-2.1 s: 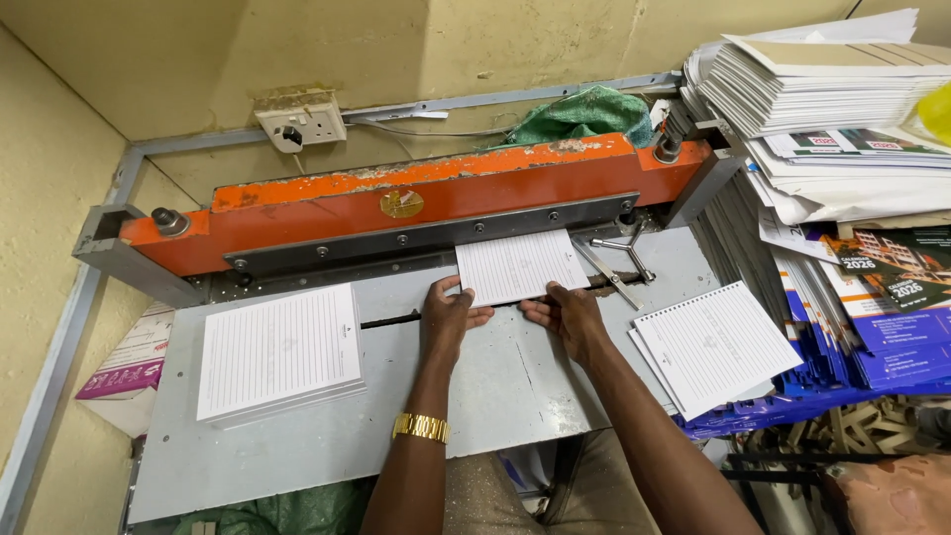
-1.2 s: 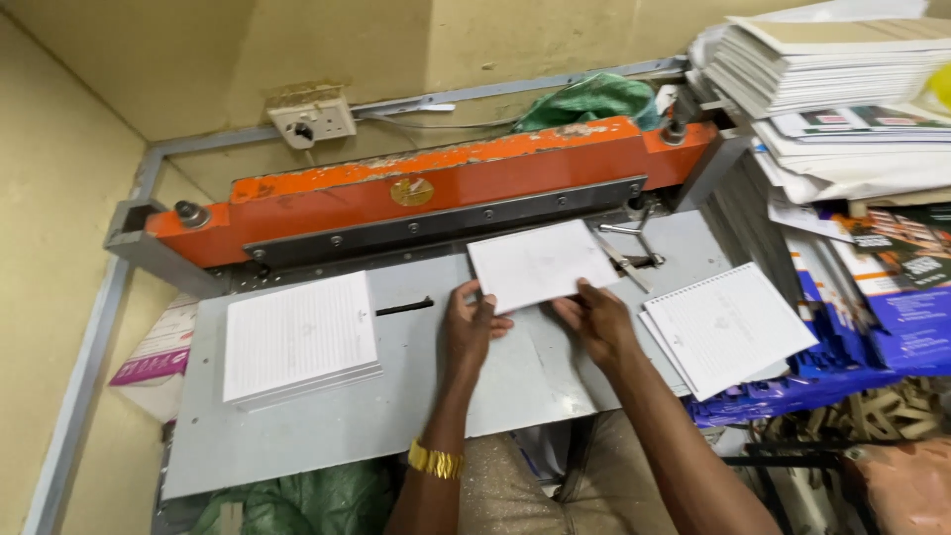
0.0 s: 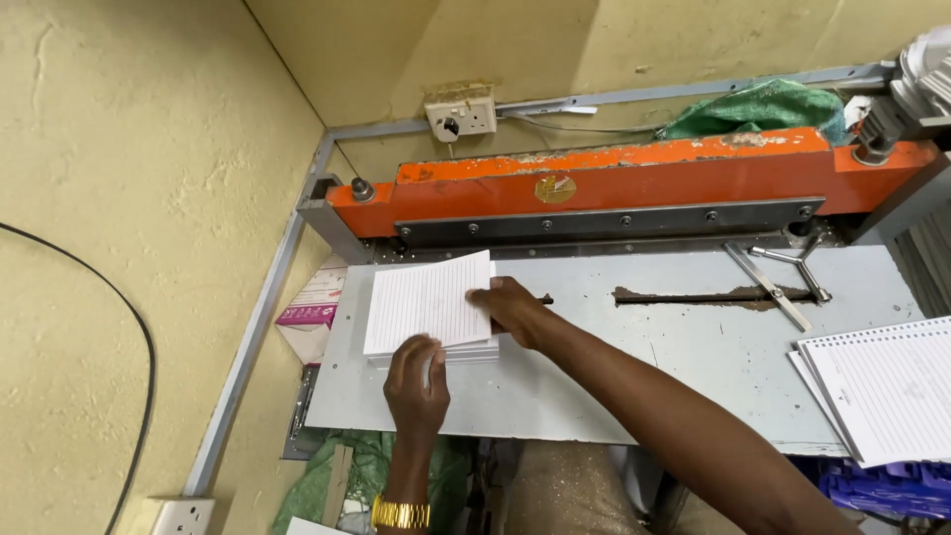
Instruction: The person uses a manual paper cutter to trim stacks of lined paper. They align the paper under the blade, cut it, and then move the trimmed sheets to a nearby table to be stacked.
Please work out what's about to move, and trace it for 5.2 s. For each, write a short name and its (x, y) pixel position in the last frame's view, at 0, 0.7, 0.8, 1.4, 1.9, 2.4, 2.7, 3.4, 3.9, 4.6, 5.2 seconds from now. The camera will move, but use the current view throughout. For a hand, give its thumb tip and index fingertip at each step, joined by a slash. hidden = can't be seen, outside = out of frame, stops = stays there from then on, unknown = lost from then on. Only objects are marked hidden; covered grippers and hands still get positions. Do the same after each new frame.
bundle of lined paper: (431, 302) (624, 381) (625, 375) (660, 287) (664, 271) (670, 269) (668, 269) (670, 270) (670, 270) (916, 388) outside
left hand: (436, 354)/(434, 346) (562, 378)/(563, 361) (567, 373)/(563, 361) (624, 275)/(589, 273) (605, 289)/(591, 279) (609, 286)/(596, 274) (607, 286)/(594, 274) (608, 287)/(595, 273) (608, 291)/(593, 278) (452, 353)/(454, 350) (439, 361)/(430, 349)
right hand: (472, 288)/(463, 296) (668, 394)/(660, 387) (667, 391)/(662, 396) (698, 322)/(685, 326) (699, 297)/(687, 303) (701, 293)/(690, 302) (701, 292)/(688, 302) (699, 292)/(688, 301) (710, 291)/(698, 298) (922, 495)/(922, 437) (467, 290)/(458, 292)

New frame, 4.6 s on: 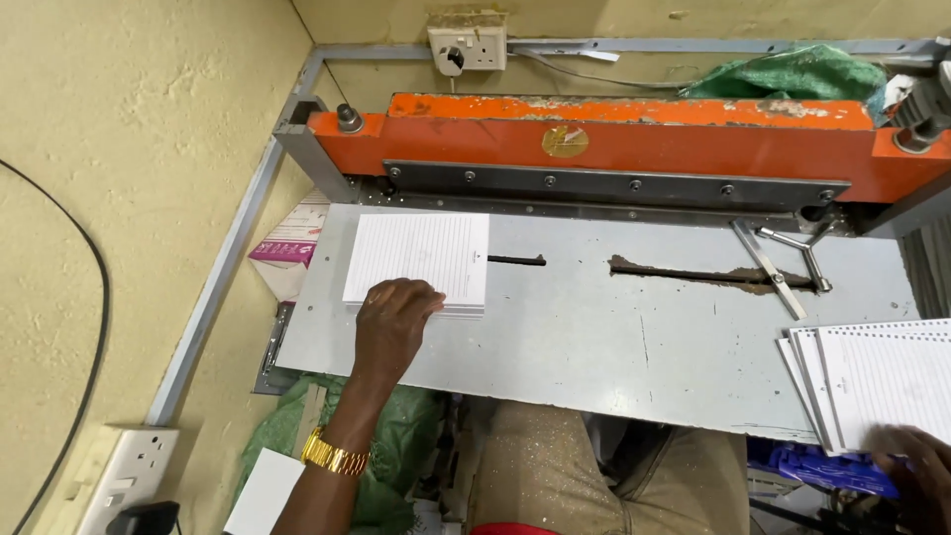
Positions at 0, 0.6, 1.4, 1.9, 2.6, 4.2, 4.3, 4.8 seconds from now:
bundle of lined paper: (896, 383) outside stops
bundle of lined paper: (418, 257) (414, 245) (613, 338) (653, 263) (663, 240) (662, 240) (664, 240) (926, 304)
left hand: (437, 303)/(439, 300) (422, 310)/(414, 296) (569, 335)/(558, 331) (623, 258)/(587, 241) (608, 254)/(595, 242) (608, 252)/(597, 239) (609, 252)/(597, 239) (540, 310)/(540, 299)
right hand: (876, 481)/(889, 429) (459, 239)/(449, 239) (654, 360)/(647, 350) (686, 305)/(669, 311) (698, 269)/(687, 273) (697, 269)/(682, 273) (701, 265)/(687, 269) outside/(941, 370)

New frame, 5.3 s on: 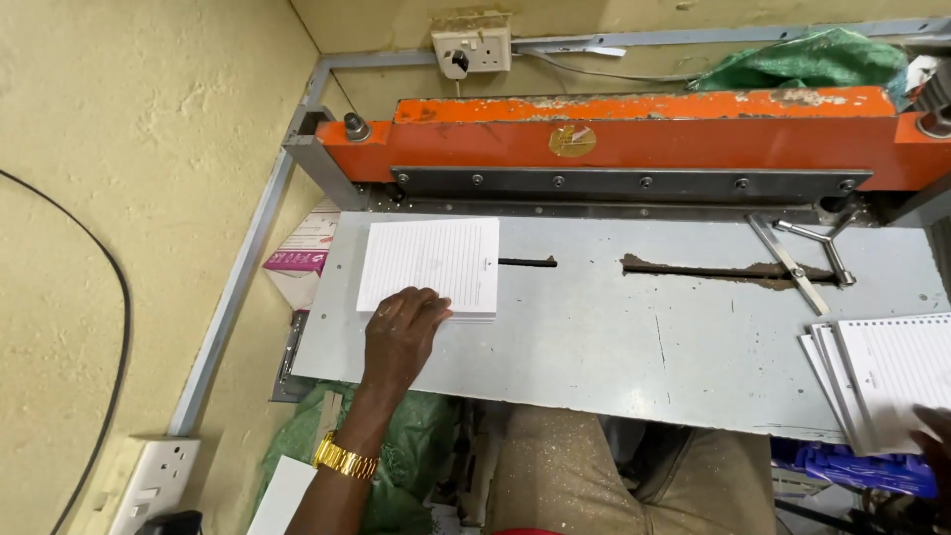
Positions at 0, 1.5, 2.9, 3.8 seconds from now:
bundle of lined paper: (431, 265) (512, 350) (678, 247) (683, 236)
left hand: (448, 310)/(445, 301) (443, 336)/(461, 323) (610, 267)/(602, 258) (621, 248)/(610, 237)
right hand: (922, 528)/(936, 411) (560, 343)/(550, 347) (714, 281)/(699, 284) (718, 263)/(707, 270)

